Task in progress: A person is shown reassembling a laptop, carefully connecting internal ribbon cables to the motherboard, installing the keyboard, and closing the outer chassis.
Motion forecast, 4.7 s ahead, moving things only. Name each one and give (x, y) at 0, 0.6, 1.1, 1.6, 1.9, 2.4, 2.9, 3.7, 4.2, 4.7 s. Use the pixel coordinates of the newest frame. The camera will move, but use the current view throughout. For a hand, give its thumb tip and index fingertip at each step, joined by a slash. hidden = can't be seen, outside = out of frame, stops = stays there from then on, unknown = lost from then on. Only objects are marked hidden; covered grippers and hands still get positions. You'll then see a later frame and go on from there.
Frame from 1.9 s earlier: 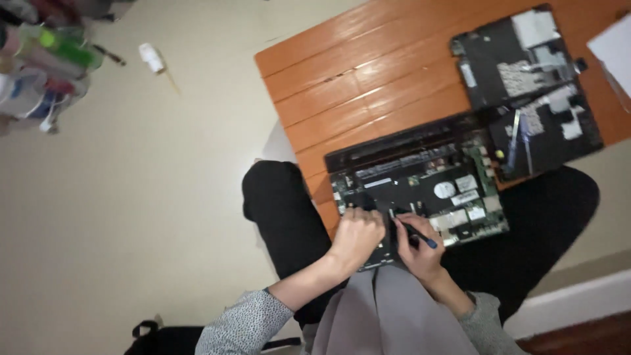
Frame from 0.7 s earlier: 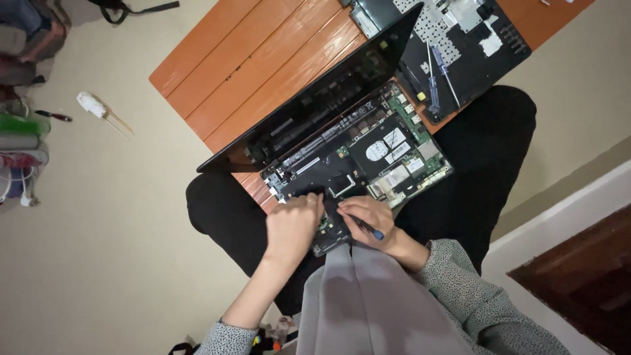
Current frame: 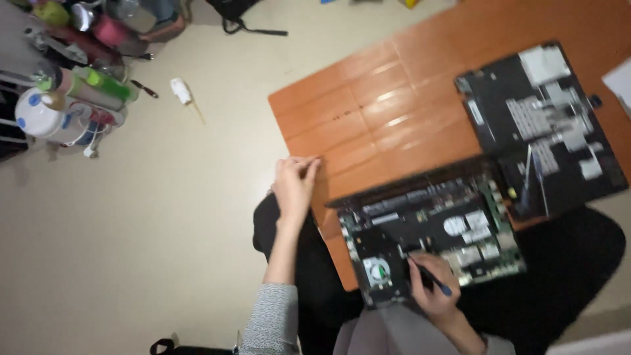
open black laptop: (422, 219) (422, 219) (422, 219) (422, 219) (422, 219) (422, 219) (423, 195) (408, 169) (417, 164) (413, 169)
black screwdriver with blue cap: (431, 277) (433, 289) (430, 289) (428, 282) (426, 284) (426, 281) (435, 266) (489, 169) (495, 158) (497, 161)
pair of clear blue-handled screwdrivers: (532, 177) (532, 177) (532, 177) (532, 177) (532, 177) (532, 177) (532, 177) (532, 177) (525, 127) (538, 131)
left hand: (317, 163)/(315, 163) (320, 152)/(321, 148) (352, 108)/(358, 104) (342, 116)/(342, 113) (340, 114)/(343, 115) (350, 113)/(345, 111) (402, 181)/(400, 147) (402, 132)/(398, 96) (403, 129)/(406, 103) (398, 129)/(398, 111)
right hand: (412, 263)/(415, 258) (410, 276)/(411, 274) (407, 273)/(410, 269) (406, 270)/(411, 263) (405, 272)/(411, 265) (405, 267)/(411, 263) (410, 249)/(418, 248) (480, 159)/(506, 151) (496, 155)/(503, 150) (508, 149)/(517, 155)

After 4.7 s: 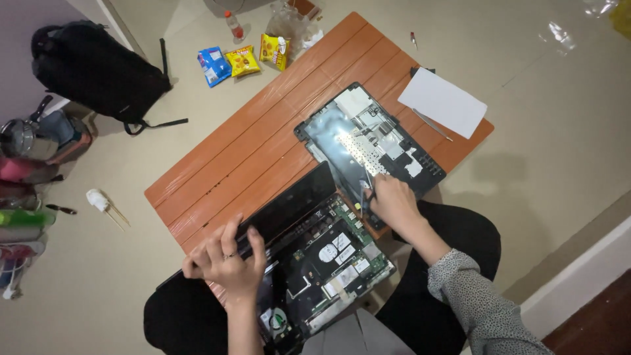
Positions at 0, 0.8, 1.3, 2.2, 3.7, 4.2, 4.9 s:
black screwdriver with blue cap: (366, 202) (360, 190) (437, 111) (441, 119) (354, 198) (455, 120) (453, 159)
pair of clear blue-handled screwdrivers: (369, 181) (361, 169) (429, 95) (420, 109) (429, 115) stops
black screwdriver with yellow cap: (354, 239) (354, 239) (354, 239) (354, 239) hidden (446, 105) (449, 120)
left hand: (248, 227)/(238, 215) (244, 226)/(236, 216) (245, 227)/(237, 217) (244, 230)/(236, 218) (246, 239)/(235, 226) (239, 239)/(236, 224) (246, 235)/(242, 223)
right hand: (369, 190)/(379, 191) (368, 190)/(371, 182) (432, 116)/(437, 102) (436, 117)/(438, 105) (353, 190)/(358, 186) (450, 116)/(453, 112) (439, 143)/(446, 134)

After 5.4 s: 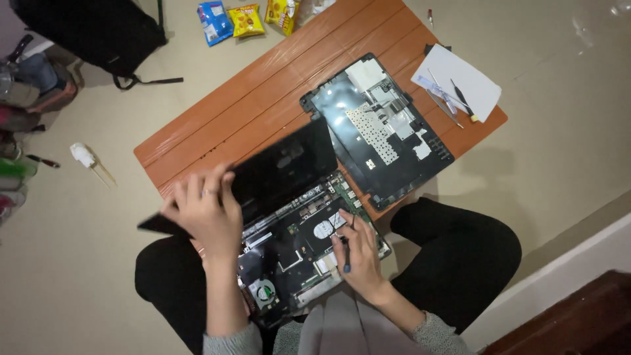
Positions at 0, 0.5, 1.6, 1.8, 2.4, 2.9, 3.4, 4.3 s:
open black laptop: (291, 205) (281, 203) (286, 219) (284, 223) (277, 217) stops
black laptop keyboard panel: (379, 130) (379, 130) (400, 131) (402, 132) (416, 137) (375, 217) (325, 263) (318, 261)
black screwdriver with blue cap: (347, 252) (342, 250) (432, 196) (440, 198) (462, 212) (468, 292) (429, 279) (356, 233)
left hand: (233, 170)/(230, 165) (217, 135)/(219, 140) (327, 291)/(323, 273) (333, 294)/(330, 270) (343, 299)/(338, 270) (273, 318)/(267, 295) (255, 322)/(242, 316) (266, 260)/(251, 240)
right hand: (333, 237)/(336, 232) (329, 235)/(331, 229) (422, 190)/(436, 194) (430, 186)/(442, 189) (459, 193)/(467, 200) (450, 263)/(464, 278) (412, 259)/(421, 269) (328, 231)/(334, 225)

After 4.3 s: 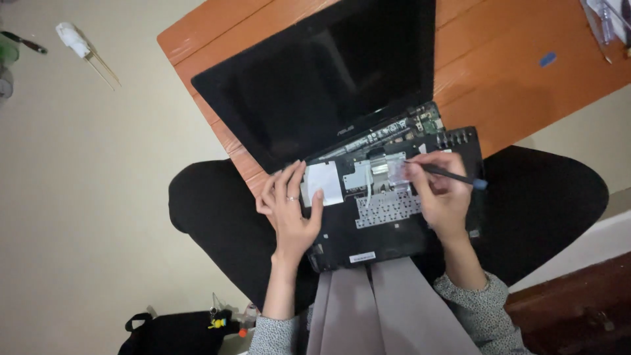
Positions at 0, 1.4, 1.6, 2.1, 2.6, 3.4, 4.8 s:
black laptop keyboard panel: (389, 199) (378, 200) (376, 201) (374, 202) (372, 202) (371, 203) (380, 198)
black screwdriver with blue cap: (449, 175) (396, 167) (395, 169) (392, 166) (397, 169) (394, 176) (395, 157)
left hand: (323, 189)/(307, 163) (322, 191)/(314, 169) (322, 192)/(314, 170) (320, 193)/(313, 171) (321, 194)/(314, 171) (320, 193)/(315, 172) (359, 163)/(359, 157)
right hand: (408, 167)/(417, 160) (374, 169)/(377, 163) (372, 169)/(376, 162) (374, 171)/(373, 163) (371, 168)/(373, 164) (375, 162)/(371, 164) (368, 161)/(373, 160)

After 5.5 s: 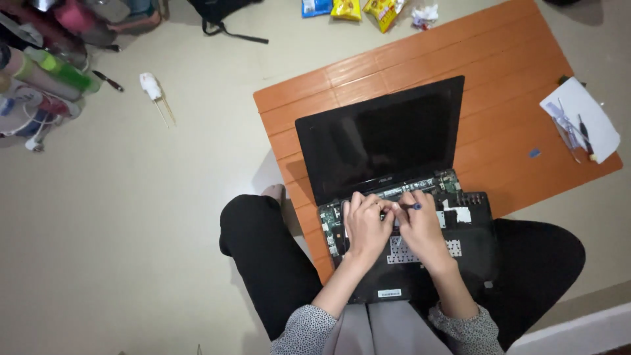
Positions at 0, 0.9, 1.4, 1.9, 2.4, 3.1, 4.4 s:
black screwdriver with blue cap: (405, 206) (409, 209) (411, 208) (418, 204) (424, 205) (419, 203) (418, 203)
left hand: (394, 211)/(393, 211) (395, 211)/(394, 211) (396, 208)/(395, 209) (395, 202)/(394, 208) (395, 204)/(399, 201) stops
right hand: (393, 207)/(400, 211) (400, 210)/(399, 206) (399, 207)/(400, 207) (407, 203)/(407, 205) (408, 202)/(412, 202) (405, 198)/(415, 202) (424, 212)/(423, 200)

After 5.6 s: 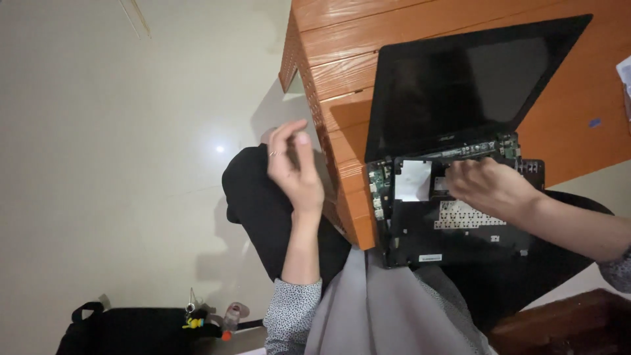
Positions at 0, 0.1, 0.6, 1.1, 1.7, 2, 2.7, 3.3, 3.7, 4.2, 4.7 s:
open black laptop: (448, 146) (448, 146) (448, 146) (448, 146) (437, 143) (435, 143) (433, 143) (436, 143) (432, 147) stops
black laptop keyboard panel: (465, 209) (465, 209) (465, 209) (465, 209) (465, 209) (465, 209) (457, 212) (459, 212) (451, 221) (435, 217) (432, 217)
black screwdriver with blue cap: hidden hidden hidden (484, 169) hidden hidden hidden (488, 187) (514, 167) (520, 145) (520, 145)
left hand: (305, 137)/(306, 124) (310, 130)/(316, 118) (334, 121)/(338, 112) (343, 121)/(344, 112) (360, 125)/(355, 113) (360, 124)/(356, 112) (389, 149)/(351, 108) (393, 155)/(349, 115) (392, 162)/(342, 116) (375, 169)/(331, 161) (369, 173)/(317, 137)
right hand: (477, 176)/(464, 167) (483, 183)/(447, 167) (459, 176)/(476, 181) (469, 164)/(471, 181) (447, 182)/(461, 180) (468, 169)/(465, 168) (460, 175)/(463, 180) (475, 176)/(466, 190) (525, 158)/(518, 175) (608, 132)/(613, 114) outside

